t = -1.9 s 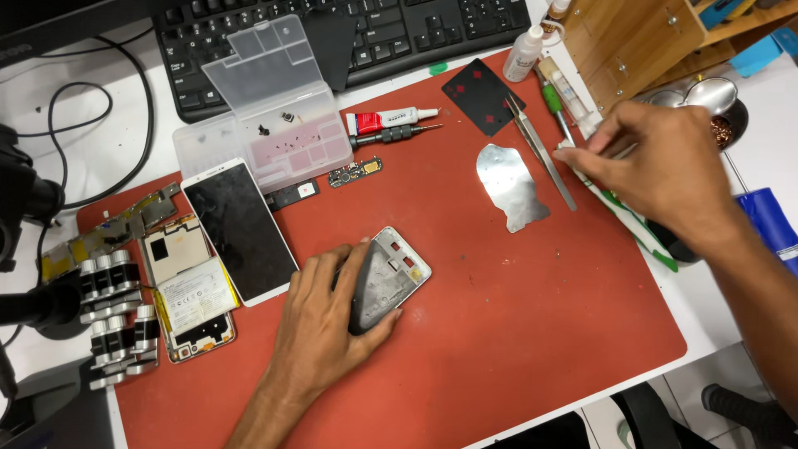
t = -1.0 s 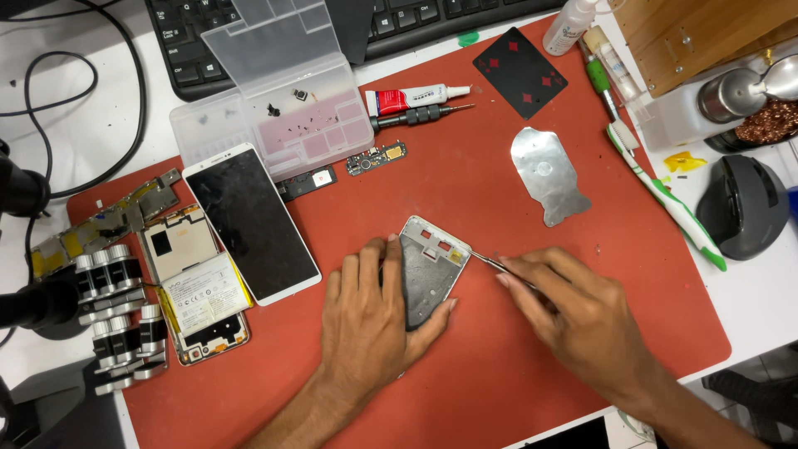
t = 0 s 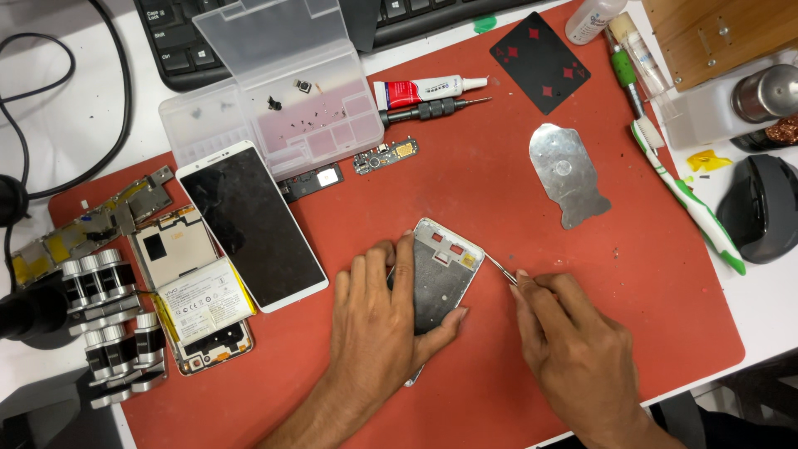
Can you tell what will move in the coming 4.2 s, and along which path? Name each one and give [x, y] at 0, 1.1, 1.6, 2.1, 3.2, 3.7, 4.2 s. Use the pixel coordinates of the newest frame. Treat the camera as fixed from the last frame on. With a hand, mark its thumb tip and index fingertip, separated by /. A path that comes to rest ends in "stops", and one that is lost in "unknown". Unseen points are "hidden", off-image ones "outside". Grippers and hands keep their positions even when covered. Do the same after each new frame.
right hand: [522, 285]/[523, 280] [522, 284]/[526, 280] [520, 285]/[518, 290] [515, 270]/[515, 276] [515, 270]/[517, 276] [511, 275]/[515, 281] [509, 277]/[515, 271]

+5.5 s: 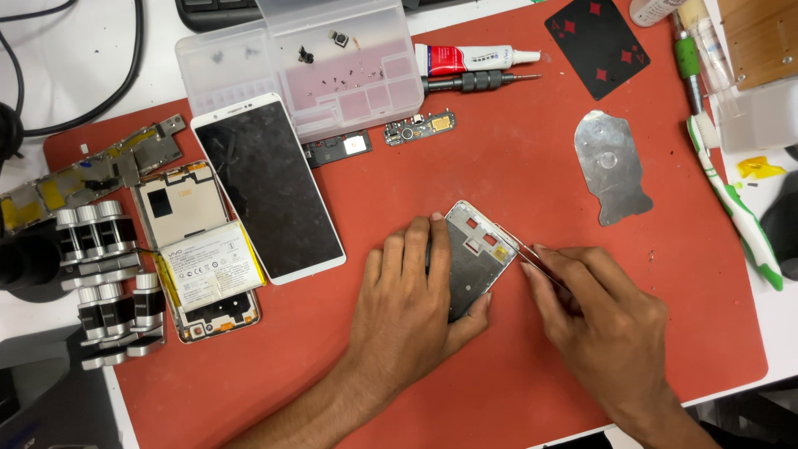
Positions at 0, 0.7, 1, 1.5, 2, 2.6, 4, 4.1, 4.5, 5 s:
silver phone frame: [458, 277] [456, 278] [457, 279] [458, 278] [457, 280] [460, 279] [455, 296] stops
metal tweezers: [556, 281] [552, 284] [551, 275] [639, 293] [683, 313] [729, 277] [552, 298] [549, 298] [537, 293] [531, 287]
left hand: [491, 291]/[439, 220] [491, 289]/[440, 219] [490, 291]/[440, 222] [489, 295]/[438, 222] [488, 296]/[439, 224] [492, 299]/[440, 224] [482, 319]/[443, 241] [484, 318]/[444, 239] [483, 322]/[442, 244] [484, 325]/[444, 242]
right hand: [531, 263]/[542, 257] [531, 259]/[538, 260] [534, 257]/[540, 259] [615, 286]/[616, 280] [682, 314]/[669, 281] [706, 271]/[712, 248] [526, 294]/[532, 278] [525, 291]/[533, 276] [520, 272]/[523, 287] [516, 268]/[519, 281]

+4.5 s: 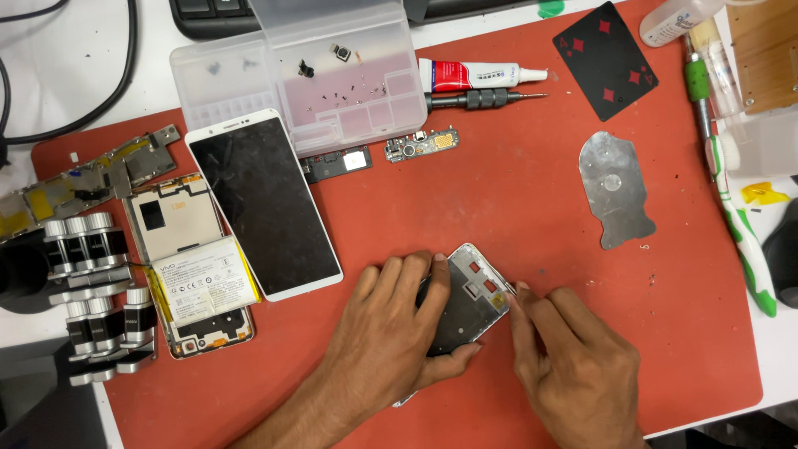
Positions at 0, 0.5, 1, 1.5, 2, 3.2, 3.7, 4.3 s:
metal tweezers: [534, 317] [528, 310] [523, 301] [535, 282] [541, 265] [527, 290] [525, 292] [521, 289]
left hand: [478, 343]/[440, 263] [480, 345]/[441, 262] [477, 341]/[438, 257] [479, 346]/[441, 258] [480, 348]/[444, 263] [488, 330]/[425, 257] stops
right hand: [517, 295]/[520, 310] [514, 290]/[516, 303] [504, 282]/[511, 289] [516, 274]/[514, 265] [522, 252]/[498, 246] [498, 271]/[509, 269] [498, 273]/[507, 265] [498, 268]/[502, 264]

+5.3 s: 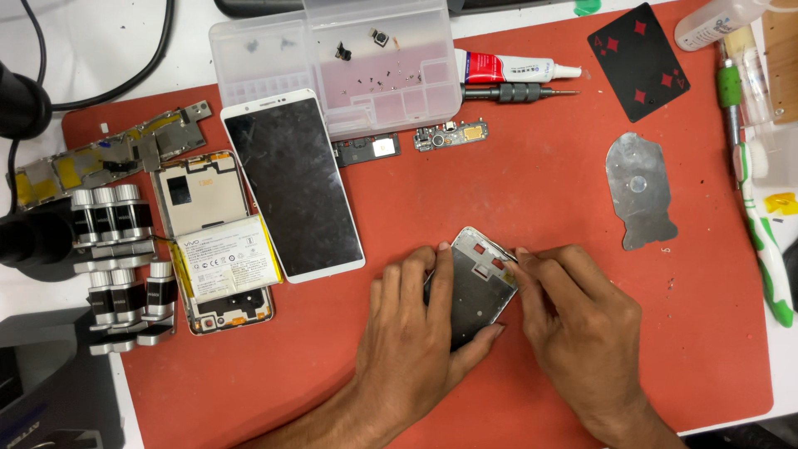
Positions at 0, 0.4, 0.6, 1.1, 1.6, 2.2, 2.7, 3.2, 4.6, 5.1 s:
metal tweezers: [541, 282] [542, 277] [544, 277] [541, 284] [544, 279] [544, 280] [563, 252] [561, 248] [579, 241] [576, 241]
left hand: [500, 320]/[444, 249] [499, 322]/[445, 250] [499, 320]/[445, 251] [501, 318]/[445, 250] [501, 318]/[445, 250] [500, 322]/[445, 249] [495, 328]/[449, 249] [493, 326]/[451, 251] [493, 328]/[453, 247] [492, 325]/[456, 274]
right hand: [519, 263]/[520, 263] [513, 257]/[514, 259] [516, 257]/[515, 261] [510, 262]/[517, 257] [513, 257]/[515, 259] [516, 256]/[517, 256] [525, 236]/[512, 238] [523, 235]/[517, 237] [545, 226]/[522, 230] [548, 226]/[502, 225]

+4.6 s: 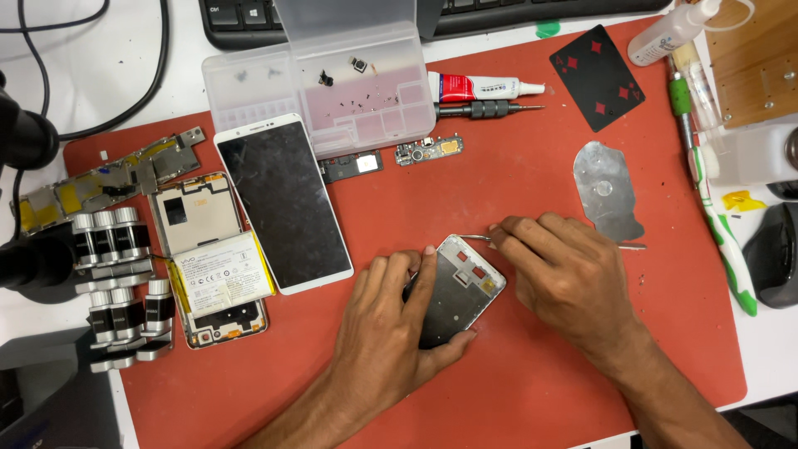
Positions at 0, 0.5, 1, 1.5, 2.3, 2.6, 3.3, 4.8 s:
metal tweezers: [549, 242] [547, 242] [545, 238] [549, 248] [552, 234] [546, 236] [550, 251] [548, 260]
left hand: [477, 328]/[434, 252] [474, 324]/[437, 277] [479, 326]/[427, 305] [478, 323]/[426, 302] [480, 330]/[425, 309] [484, 335]/[425, 317] [478, 328]/[429, 303] [471, 322]/[430, 293]
right hand: [517, 230]/[498, 234] [522, 230]/[480, 230] [504, 231]/[474, 229] [532, 245]/[472, 231] [515, 230]/[475, 230] [494, 231]/[470, 231] [500, 245]/[478, 232] [507, 247]/[481, 241]

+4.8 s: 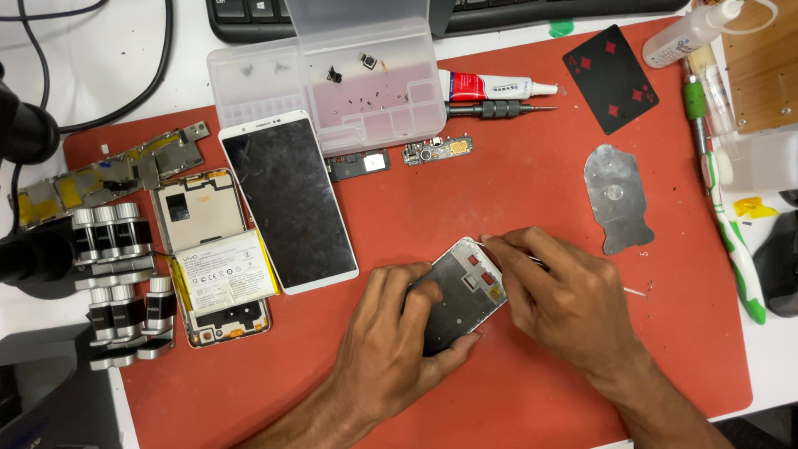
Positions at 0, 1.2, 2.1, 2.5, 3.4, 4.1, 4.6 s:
silver phone frame: [446, 309] [441, 307] [439, 307] [461, 308] [486, 301] [441, 293] [437, 292]
metal tweezers: [555, 266] [551, 249] [529, 280] [608, 257] [776, 227] [588, 256] [585, 270]
left hand: [475, 326]/[435, 297] [470, 326]/[432, 292] [434, 298]/[447, 294] [456, 294]/[452, 299] [617, 309]/[613, 280] [458, 334]/[451, 251] [460, 323]/[438, 250]
right hand: [513, 252]/[487, 245] [531, 249]/[480, 229] [512, 276]/[467, 280] [602, 253]/[563, 239] [782, 207]/[753, 181] [537, 246]/[533, 239] [535, 248]/[529, 249]

